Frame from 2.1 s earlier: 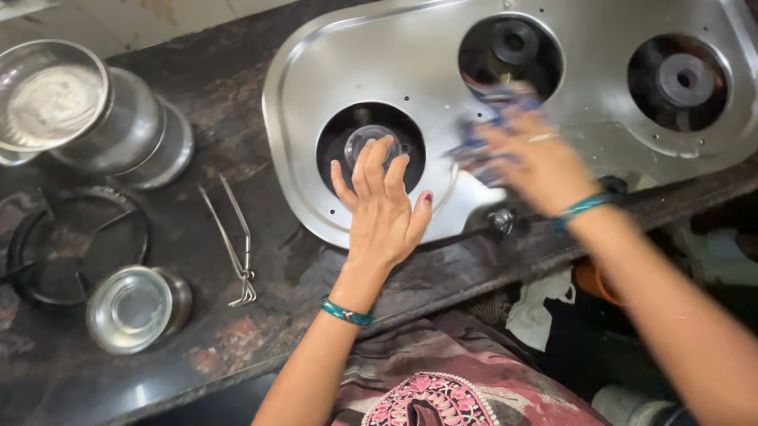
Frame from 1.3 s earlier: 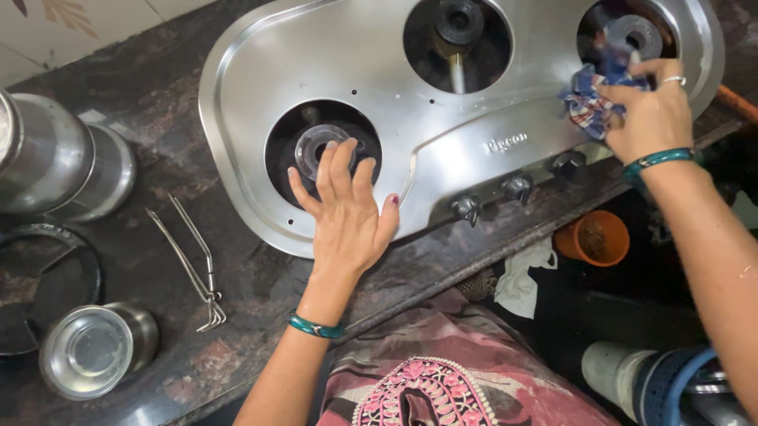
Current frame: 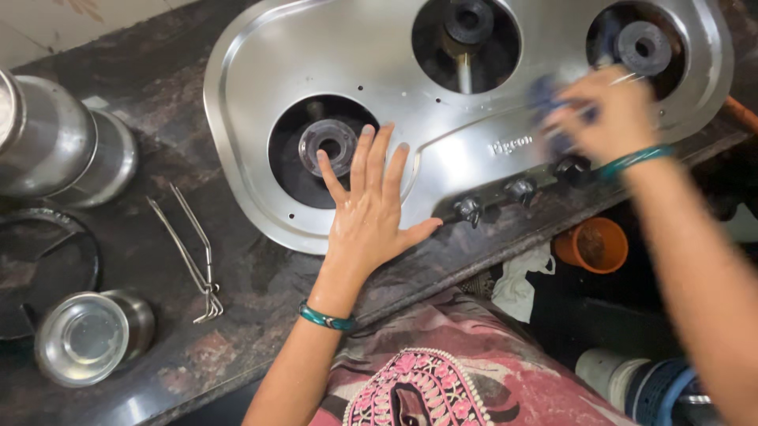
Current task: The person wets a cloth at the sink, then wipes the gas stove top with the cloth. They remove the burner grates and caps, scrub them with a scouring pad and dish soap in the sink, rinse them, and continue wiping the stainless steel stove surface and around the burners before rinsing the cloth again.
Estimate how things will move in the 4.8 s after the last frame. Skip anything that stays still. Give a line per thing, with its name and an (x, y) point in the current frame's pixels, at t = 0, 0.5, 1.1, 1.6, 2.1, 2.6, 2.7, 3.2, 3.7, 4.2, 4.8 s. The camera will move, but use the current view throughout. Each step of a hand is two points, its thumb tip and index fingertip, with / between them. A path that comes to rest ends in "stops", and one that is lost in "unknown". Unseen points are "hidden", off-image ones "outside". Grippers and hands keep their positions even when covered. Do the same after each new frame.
blue checked cloth: (557, 112) (605, 131) outside (483, 90) outside outside outside outside (605, 135) (667, 137) (611, 129)
left hand: (438, 224)/(400, 148) (434, 221)/(410, 158) (452, 197)/(435, 138) (467, 193)/(431, 125) (477, 189)/(443, 115) (511, 171)/(494, 101) (533, 165)/(525, 100) (549, 160)/(551, 98) (548, 162)/(551, 94) (551, 164)/(548, 73) (555, 166)/(554, 62)
right hand: (539, 123)/(546, 106) (586, 142)/(585, 120) outside (477, 125)/(465, 108) outside outside outside (664, 14)/outside (604, 125)/(623, 126) (656, 143)/(663, 129) (624, 136)/(613, 125)

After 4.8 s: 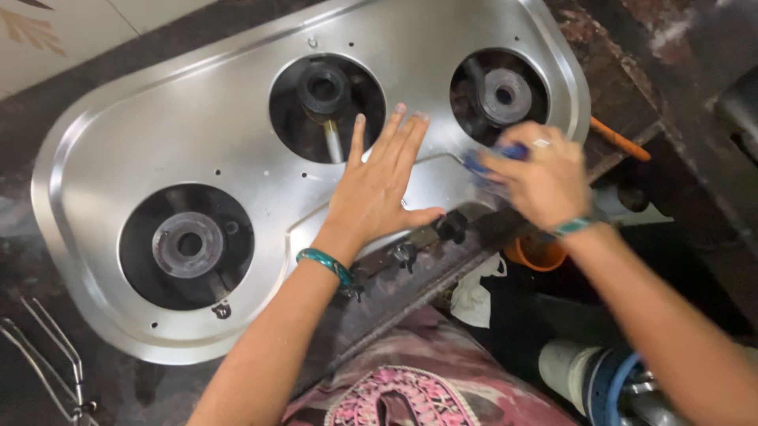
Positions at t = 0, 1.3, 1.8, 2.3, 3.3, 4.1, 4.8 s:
blue checked cloth: (495, 168) (403, 72) (413, 49) (491, 2) (552, 147) (404, 10) (511, 238)
left hand: (443, 215)/(419, 116) (448, 217)/(426, 116) (445, 218)/(420, 119) (442, 220)/(415, 124) (439, 219)/(415, 127) (441, 217)/(409, 132) (444, 215)/(422, 126)
right hand: (508, 173)/(496, 164) (412, 88)/(403, 65) (387, 95)/(376, 76) (500, 5)/outside (547, 137)/(567, 131) (384, 15)/outside (524, 171)/(517, 213)

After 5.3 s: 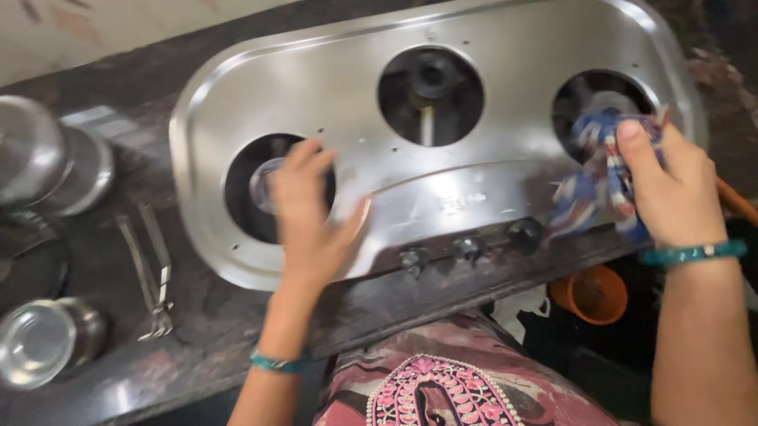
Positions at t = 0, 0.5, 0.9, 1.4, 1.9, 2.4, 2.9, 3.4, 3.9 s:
blue checked cloth: (598, 172) (342, 214) (650, 167) (622, 193) (441, 261) (533, 232) (521, 202) (526, 246) (522, 223)
stainless steel three-burner gas stove: (434, 140) (444, 137) (448, 137) (515, 93) stops
left hand: (358, 205)/(324, 159) (280, 278)/(230, 248) (271, 266)/(246, 240) (358, 230)/(308, 189) (360, 231)/(310, 188) (345, 230)/(303, 185) (481, 224)/(495, 181) (492, 221)/(530, 191) (489, 222)/(523, 197)
right hand: (599, 138)/(586, 158) (358, 252)/(343, 222) (624, 178)/(633, 160) (647, 183)/(654, 174) (450, 245)/(449, 242) (521, 230)/(528, 202) (523, 194)/(535, 182) (526, 232)/(541, 223) (519, 202)/(538, 203)

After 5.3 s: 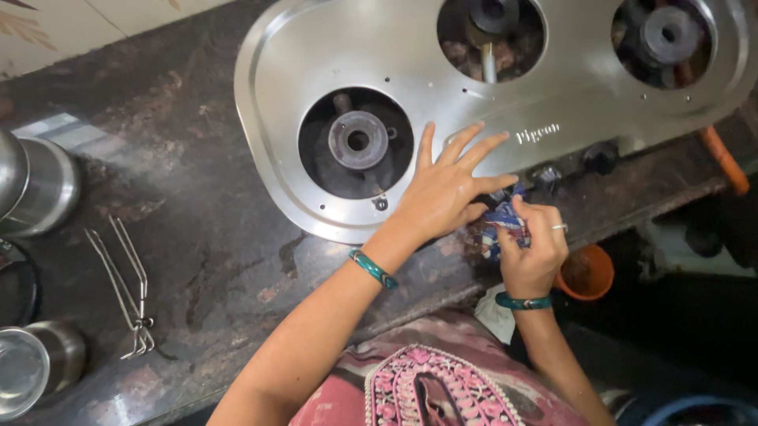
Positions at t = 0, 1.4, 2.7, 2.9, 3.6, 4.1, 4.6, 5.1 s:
blue checked cloth: (503, 221) (533, 217) (567, 207) (652, 156) (591, 180) (462, 228) (426, 254) (620, 185)
left hand: (477, 217)/(511, 185) (468, 213)/(511, 159) (465, 212)/(502, 163) (464, 212)/(500, 162) (461, 203)/(478, 134) (446, 195)/(467, 124) (430, 184)/(440, 120) (431, 190)/(439, 141)
right hand: (501, 222)/(513, 199) (529, 204)/(546, 194) (572, 202)/(582, 178) (642, 171)/(656, 146) (583, 182)/(607, 175) (463, 223)/(485, 217) (433, 286)/(421, 268) (625, 187)/(625, 167)

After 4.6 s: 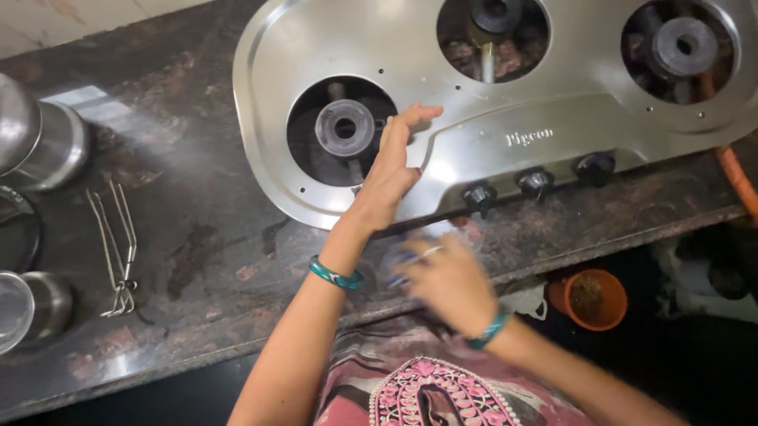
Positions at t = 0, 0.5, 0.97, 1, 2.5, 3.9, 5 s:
blue checked cloth: (412, 254) (630, 205) outside outside outside outside outside
left hand: (413, 179)/(431, 116) (416, 186)/(427, 136) outside outside outside outside outside
right hand: (416, 288)/(405, 268) (636, 209)/(638, 187) outside outside outside outside outside

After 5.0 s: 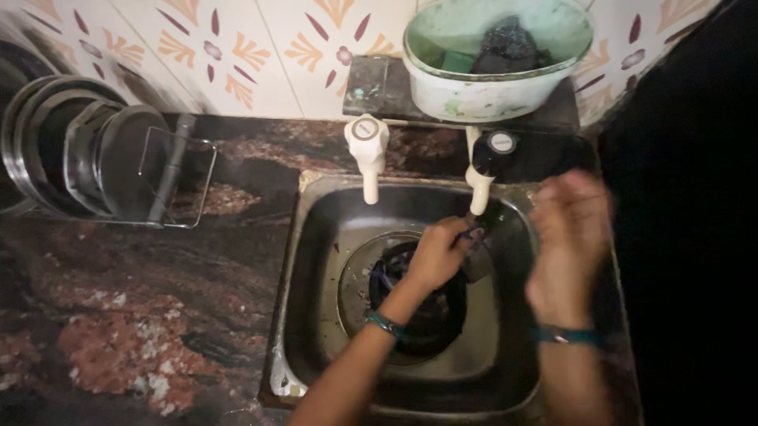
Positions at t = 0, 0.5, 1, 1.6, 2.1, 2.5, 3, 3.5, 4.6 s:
blue checked cloth: (471, 234) (437, 246) (433, 234) (439, 233) (472, 212) (452, 222) (454, 237) (420, 248) (432, 270)
left hand: (471, 236)/(473, 223) (437, 223)/(423, 202) (432, 204)/(430, 213) (445, 180)/(449, 187) (416, 220)/(408, 206) (442, 220)/(448, 211) (395, 245)/(406, 233) (432, 232)/(440, 230) (453, 292)/(450, 300)
right hand: (546, 199)/(564, 181) (449, 234)/(444, 232) (461, 229)/(456, 224) (443, 252)/(448, 245) (496, 189)/(494, 186) (427, 263)/(433, 226) (465, 232)/(455, 216) (467, 254)/(466, 217) (418, 251)/(429, 249)

